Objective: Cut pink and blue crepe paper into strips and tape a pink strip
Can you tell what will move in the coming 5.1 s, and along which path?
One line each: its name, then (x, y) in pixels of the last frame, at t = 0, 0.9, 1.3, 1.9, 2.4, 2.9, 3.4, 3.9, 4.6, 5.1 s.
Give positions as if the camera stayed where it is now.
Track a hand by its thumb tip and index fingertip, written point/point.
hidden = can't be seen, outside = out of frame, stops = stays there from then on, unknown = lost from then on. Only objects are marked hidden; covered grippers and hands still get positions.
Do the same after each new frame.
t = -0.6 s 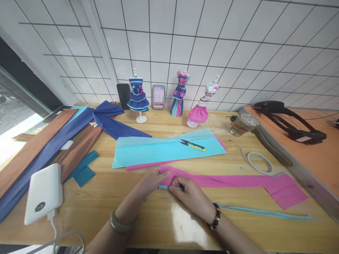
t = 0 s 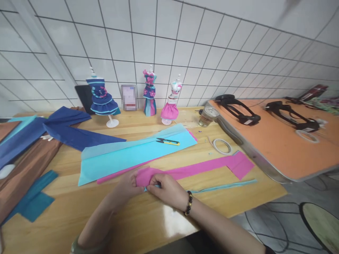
long pink crepe paper strip: (190, 170) (185, 171) (184, 168) (182, 168) (187, 165) (187, 169) (185, 172) (183, 171) stops
thin light blue crepe paper strip: (208, 189) (199, 190) (198, 188) (198, 188) (198, 188) (206, 191) (206, 188) stops
left hand: (149, 188)/(152, 167) (142, 186)/(142, 161) (141, 186)/(142, 163) (140, 185)/(145, 169) (137, 189)/(144, 168) (138, 189)/(144, 165) (136, 188)/(140, 167) (131, 189)/(132, 192) (133, 190)/(129, 196) (132, 192)/(130, 195)
right hand: (149, 187)/(151, 191) (190, 171)/(185, 169) (204, 162)/(199, 160) (206, 161)/(201, 158) (183, 174)/(178, 175) (154, 185)/(154, 191) (152, 184)/(155, 188) stops

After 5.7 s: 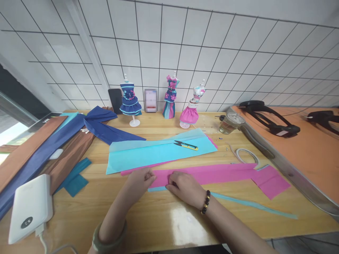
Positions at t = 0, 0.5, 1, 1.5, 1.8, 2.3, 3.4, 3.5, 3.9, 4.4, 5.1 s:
thin light blue crepe paper strip: (222, 197) (221, 195) (204, 191) (214, 196) (215, 195) (216, 188) (215, 182) stops
left hand: (155, 176)/(152, 181) (164, 181)/(163, 183) (166, 183)/(165, 182) (167, 184)/(165, 180) stops
right hand: (168, 185)/(173, 189) (168, 185)/(172, 187) (195, 176)/(192, 180) (223, 196)/(226, 200) (226, 192)/(227, 192) (230, 186)/(229, 189) (230, 178)/(231, 182) (229, 178)/(231, 182) (229, 178)/(229, 181) (229, 178)/(231, 181) (231, 179)/(235, 182)

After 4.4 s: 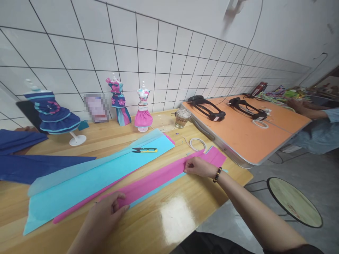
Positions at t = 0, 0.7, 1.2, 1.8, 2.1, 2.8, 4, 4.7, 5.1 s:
thin light blue crepe paper strip: (179, 176) (179, 176) (179, 177) (179, 176) (180, 175) (181, 175) (179, 178) (172, 183) (170, 185)
left hand: (126, 205)/(125, 201) (126, 205)/(124, 200) (126, 206)/(124, 201) (127, 204)/(124, 199) (126, 204)/(123, 199) (126, 203)/(123, 198) (125, 206)/(125, 200) (107, 198)/(111, 199) (102, 207)/(97, 212)
right hand: (186, 171)/(188, 173) (188, 171)/(191, 172) (200, 167)/(200, 169) (208, 161)/(208, 162) (209, 159)/(208, 159) (210, 156)/(210, 155) (163, 199)/(157, 198) (130, 205)/(131, 209) (126, 210)/(129, 211)

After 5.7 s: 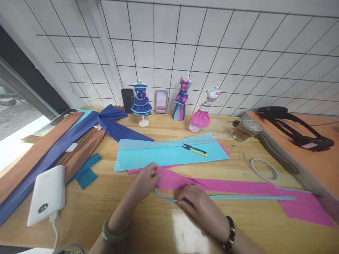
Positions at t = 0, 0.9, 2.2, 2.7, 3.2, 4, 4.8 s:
long pink crepe paper strip: (217, 186) (207, 182) (203, 176) (203, 179) (203, 181) (209, 181) (210, 180)
thin light blue crepe paper strip: (228, 198) (244, 198) stops
white tape roll: (264, 169) (264, 169) (256, 164) (260, 162) (259, 166) (201, 183) (205, 177)
left hand: (163, 174)/(161, 173) (163, 167)/(159, 165) (162, 166)/(157, 164) (160, 166)/(156, 163) (159, 167)/(154, 162) (160, 167)/(156, 163) (160, 168)/(156, 163)
right hand: (179, 200)/(180, 204) (214, 181)/(210, 175) (256, 161)/(251, 165) (258, 162)/(260, 160) (272, 180)/(267, 185) (198, 199)/(195, 194) (200, 190)/(198, 187)

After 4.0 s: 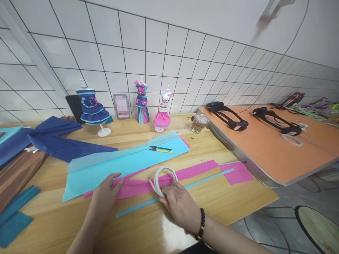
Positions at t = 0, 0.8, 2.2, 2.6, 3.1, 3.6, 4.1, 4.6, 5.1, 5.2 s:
white tape roll: (166, 181) (169, 174) (193, 162) (183, 165) (171, 178) (190, 198) (183, 233) stops
left hand: (124, 179)/(121, 174) (124, 179)/(121, 175) (133, 184)/(135, 179) (147, 192)/(146, 180) (152, 201)/(153, 202) (148, 217)/(148, 224) (131, 226)/(130, 232) (136, 225)/(132, 237) (132, 224)/(133, 232) (132, 225)/(133, 231)
right hand: (161, 200)/(159, 196) (164, 189)/(163, 187) (193, 172)/(191, 168) (187, 181)/(180, 179) (175, 198)/(168, 196) (179, 221)/(175, 212) (179, 217)/(178, 220) (179, 196)/(186, 206) (166, 184)/(164, 182) (166, 184)/(164, 182)

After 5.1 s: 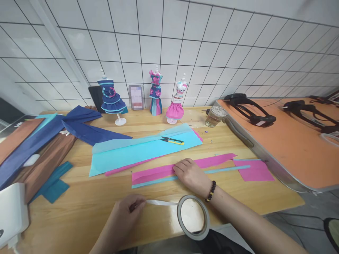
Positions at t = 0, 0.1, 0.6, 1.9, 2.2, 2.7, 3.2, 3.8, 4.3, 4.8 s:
thin light blue crepe paper strip: (207, 172) (207, 172) (207, 172) (207, 172) (207, 172) (207, 172) (207, 172) (207, 172) (207, 172) (192, 175)
left hand: (145, 202)/(146, 209) (145, 202)/(145, 208) (140, 201)/(138, 205) (140, 167)/(142, 157) (140, 167)/(140, 154) (141, 168)/(146, 164) (143, 172)/(148, 172) (146, 172)/(150, 172) (150, 176)/(154, 174) (150, 176)/(153, 172)
right hand: (176, 173)/(174, 171) (176, 173)/(174, 171) (174, 171)/(175, 171) (205, 154)/(199, 153) (218, 150)/(211, 148) (217, 159)/(212, 157) (212, 158)/(207, 155) (191, 234)/(191, 223) (188, 228)/(189, 221) (193, 177)/(190, 175)

